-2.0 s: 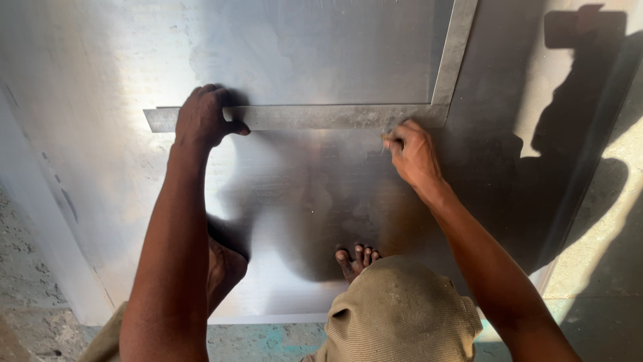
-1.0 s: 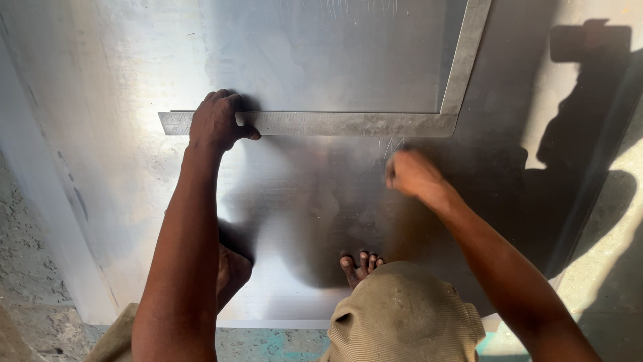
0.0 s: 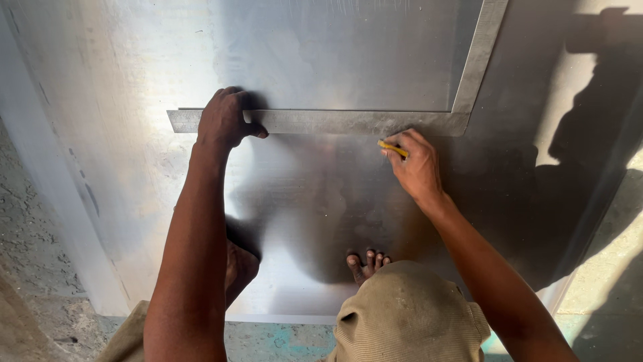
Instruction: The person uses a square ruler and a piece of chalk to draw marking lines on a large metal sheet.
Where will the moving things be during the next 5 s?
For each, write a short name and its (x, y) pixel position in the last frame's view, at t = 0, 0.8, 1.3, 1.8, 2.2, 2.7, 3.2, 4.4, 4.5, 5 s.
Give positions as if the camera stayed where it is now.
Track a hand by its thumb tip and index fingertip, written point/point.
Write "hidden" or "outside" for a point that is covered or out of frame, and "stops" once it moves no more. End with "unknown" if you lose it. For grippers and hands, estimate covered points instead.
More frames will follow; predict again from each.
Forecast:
small piece of marking chalk: (391, 148) (400, 142) (383, 142) (383, 139) (383, 138) (385, 141) hidden (381, 142) (376, 138) (370, 140)
right hand: (383, 155)/(386, 147) (394, 142)/(395, 134) (378, 147)/(381, 138) (383, 143)/(385, 142) (385, 152)/(384, 152) (381, 143)/(383, 135) (377, 192)/(377, 187) (376, 143)/(377, 138) (378, 141)/(378, 138) (367, 144)/(368, 136)

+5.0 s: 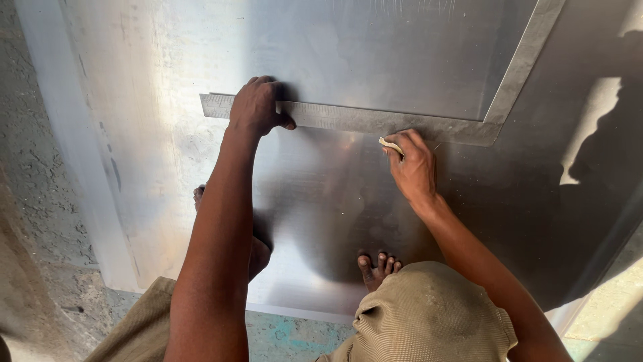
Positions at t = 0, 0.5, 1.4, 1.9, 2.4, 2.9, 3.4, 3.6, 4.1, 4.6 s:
small piece of marking chalk: (390, 144) (387, 143) hidden hidden hidden (379, 151) (375, 139) (372, 136) (378, 139) (372, 138)
right hand: (386, 148)/(388, 139) (386, 152)/(389, 155) (368, 211)/(369, 207) (411, 174)/(412, 172) (386, 175)/(389, 175) (379, 155)/(379, 147) (372, 142)/(376, 135) (375, 140)/(379, 140) (374, 143)/(377, 136) (375, 137)/(377, 134)

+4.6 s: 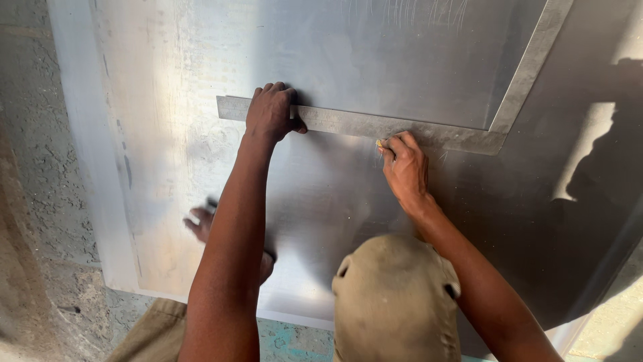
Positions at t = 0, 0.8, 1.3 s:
L-shaped steel square ruler: (406, 131) (294, 102) (281, 107)
small piece of marking chalk: (382, 145) (257, 247) (257, 247)
left hand: (304, 131)/(296, 104) (120, 88)/(114, 60) (145, 100)/(142, 80)
right hand: (381, 147)/(383, 145) (454, 65)/(467, 65) (344, 125)/(372, 108)

